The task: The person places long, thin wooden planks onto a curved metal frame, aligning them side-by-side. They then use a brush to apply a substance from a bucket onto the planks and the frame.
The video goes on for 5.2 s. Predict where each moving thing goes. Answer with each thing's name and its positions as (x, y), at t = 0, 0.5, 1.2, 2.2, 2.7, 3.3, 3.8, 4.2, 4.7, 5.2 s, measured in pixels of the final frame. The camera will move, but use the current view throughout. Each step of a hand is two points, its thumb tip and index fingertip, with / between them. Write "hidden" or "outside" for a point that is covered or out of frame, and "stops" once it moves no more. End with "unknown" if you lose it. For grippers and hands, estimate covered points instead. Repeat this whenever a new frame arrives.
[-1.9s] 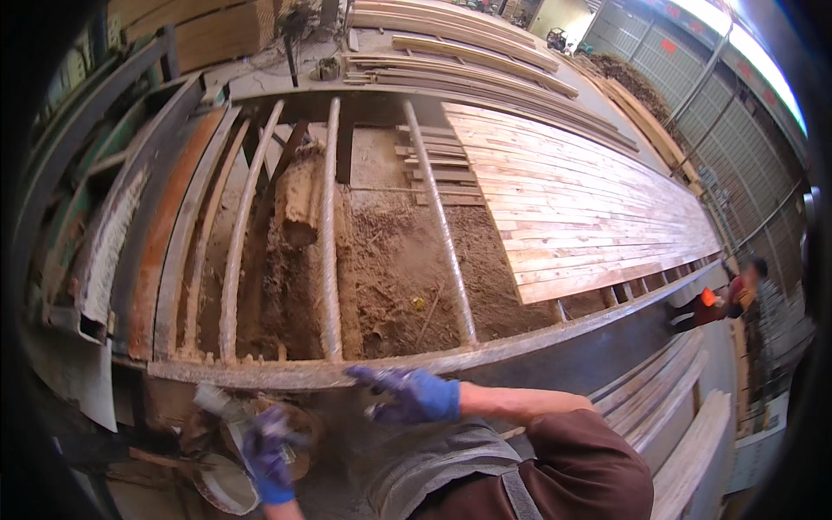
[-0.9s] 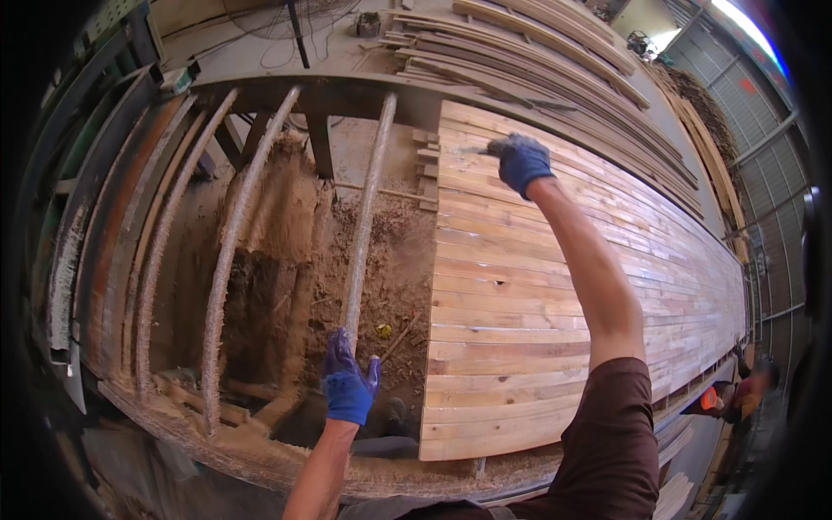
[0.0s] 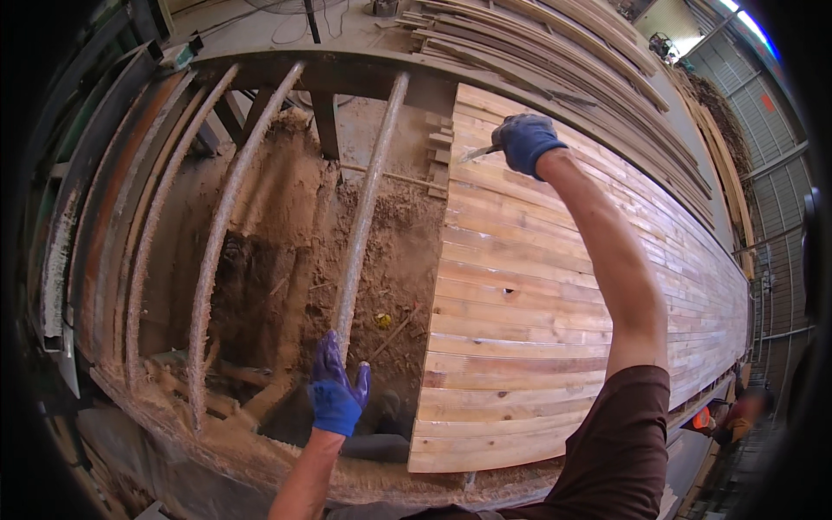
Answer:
metal putty knife with dark handle: (486, 151) (475, 178) (495, 163) (519, 166) (494, 145) (510, 158) (512, 201) (468, 210) (530, 264) (583, 377)
right hand: (510, 146)/(506, 146) (505, 169)/(502, 171) (523, 160)/(520, 160) (540, 165)/(533, 163) (520, 140)/(518, 138) (528, 144)/(527, 144) (541, 199)/(536, 198) (498, 203)/(497, 203) (565, 268)/(553, 261) (610, 393)/(603, 381)

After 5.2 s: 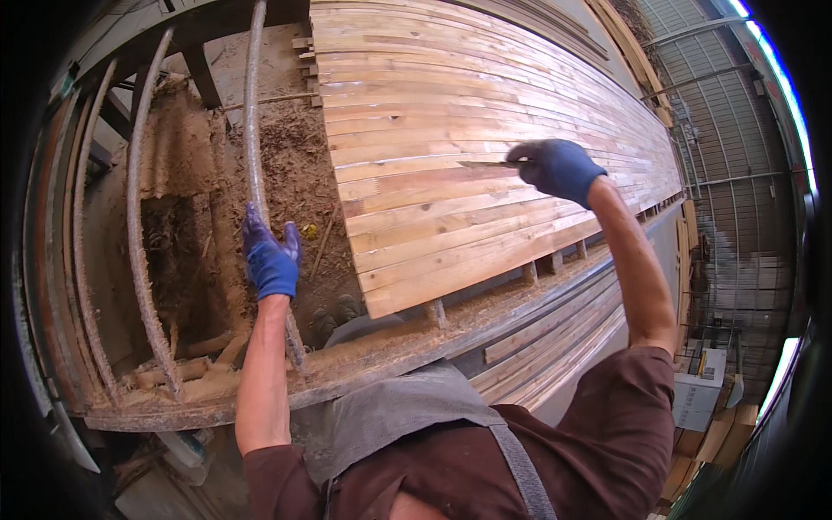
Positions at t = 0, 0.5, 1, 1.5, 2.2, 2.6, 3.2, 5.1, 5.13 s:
metal putty knife with dark handle: (497, 164) (388, 242) (401, 235) (520, 199) (565, 215) (518, 195) (520, 192) (395, 313) (383, 327)
left hand: (292, 223)/(253, 205) (290, 218)/(250, 197) (294, 216)/(254, 197) (286, 219)/(251, 200) (272, 224)/(240, 204) (277, 222)/(242, 202) (277, 221)/(244, 201) (233, 406)/(222, 391) (241, 431)/(231, 417)
right hand: (530, 169)/(518, 164) (422, 245)/(419, 241) (433, 237)/(430, 232) (532, 209)/(528, 206) (581, 221)/(575, 217) (538, 204)/(531, 204) (542, 199)/(534, 199) (431, 316)/(412, 327) (421, 327)/(401, 337)

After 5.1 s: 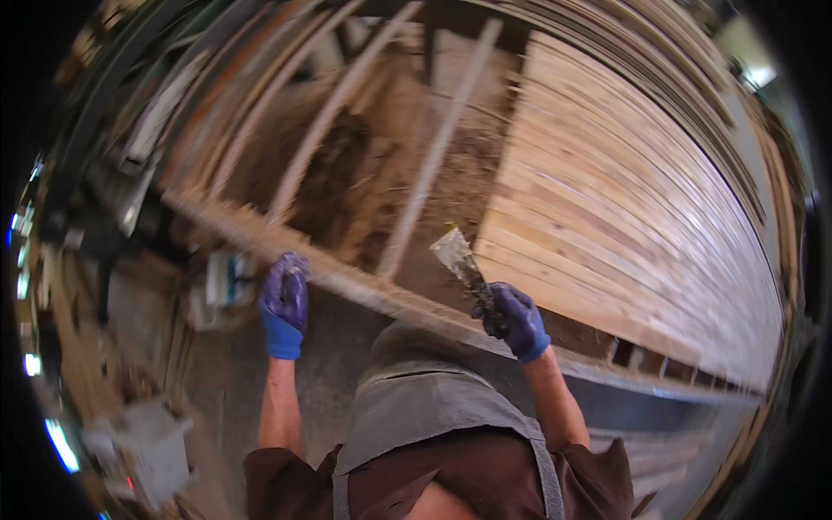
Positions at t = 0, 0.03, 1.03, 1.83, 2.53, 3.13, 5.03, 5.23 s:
metal putty knife with dark handle: (469, 273) (458, 275) (237, 325) (265, 295) (247, 335) (238, 292) hidden (205, 298)
left hand: (293, 269)/(294, 255) (281, 294)/(282, 281) (273, 382)/(273, 378) (271, 296)/(273, 289) (227, 332)/(236, 324) (222, 303)/(222, 308) unknown
right hand: (497, 288)/(477, 295) (484, 291)/(464, 297) (245, 322)/(244, 324) (233, 307)/(231, 302) (221, 342)/(211, 331) (164, 222)/(156, 215) (347, 267)/(357, 266) (409, 308)/(424, 310)

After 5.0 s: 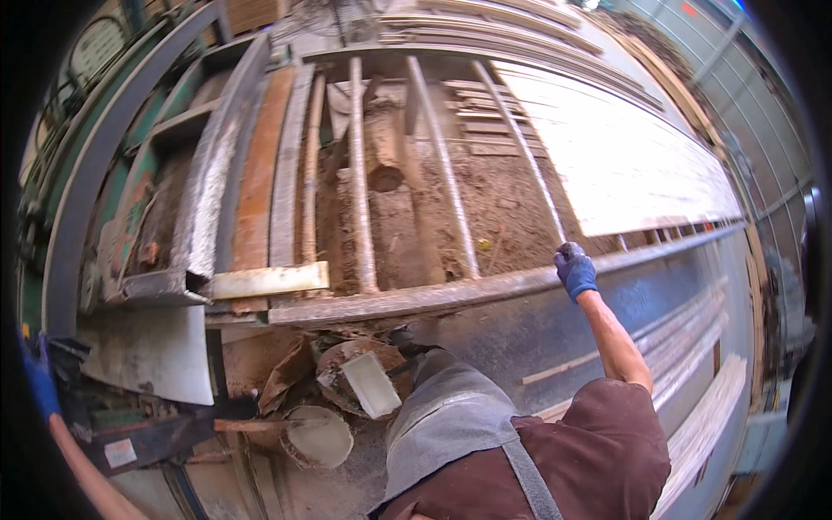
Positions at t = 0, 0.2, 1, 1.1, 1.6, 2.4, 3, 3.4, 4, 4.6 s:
long panel of thin wooden planks: (630, 162) (630, 162) (589, 148) (591, 150) (578, 146) (504, 147) (580, 167) (582, 167) (609, 170) (604, 159)
right hand: (558, 254)/(560, 252) (597, 264)/(602, 263) (530, 239)/(536, 235) (522, 237)/(528, 234) (465, 238)/(470, 233) (365, 260)/(368, 252) (520, 241)/(524, 241) (468, 245)/(474, 243) (540, 248)/(545, 244) (558, 244)/(562, 238)

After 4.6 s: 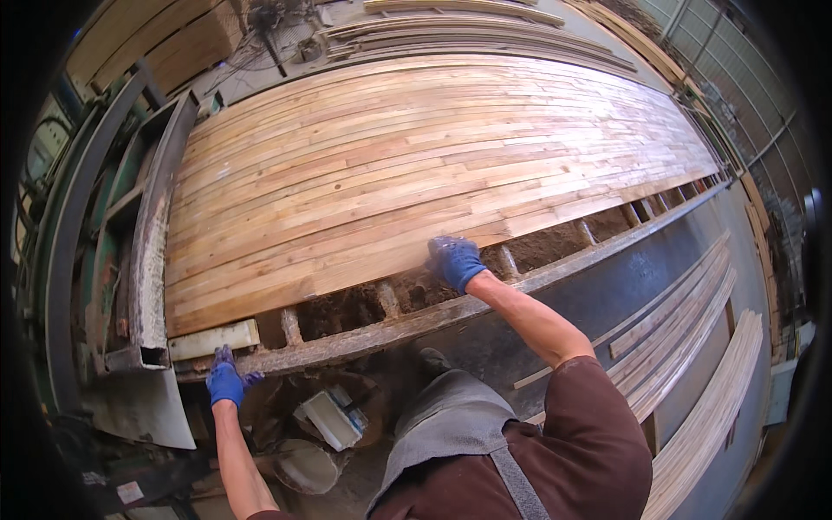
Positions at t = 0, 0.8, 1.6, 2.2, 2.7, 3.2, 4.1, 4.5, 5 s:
long panel of thin wooden planks: (429, 162) (420, 128) (490, 131) (511, 138) (463, 138) (411, 176) (357, 173) (396, 160) (299, 182)
left hand: (256, 379)/(223, 347) (290, 375)/(246, 343) (276, 387)/(238, 351) (255, 379)/(223, 348) (259, 386)/(226, 351) (265, 380)/(229, 346) (269, 378)/(231, 345) (259, 383)/(226, 350) (256, 396)/(228, 373)
right hand: (428, 261)/(435, 253) (522, 244)/(526, 238) (464, 255)/(466, 255) (486, 249)/(489, 244) (411, 268)/(417, 263) (389, 289)/(391, 283) (373, 272)/(374, 266) (428, 274)/(428, 268) (425, 274)/(427, 271)

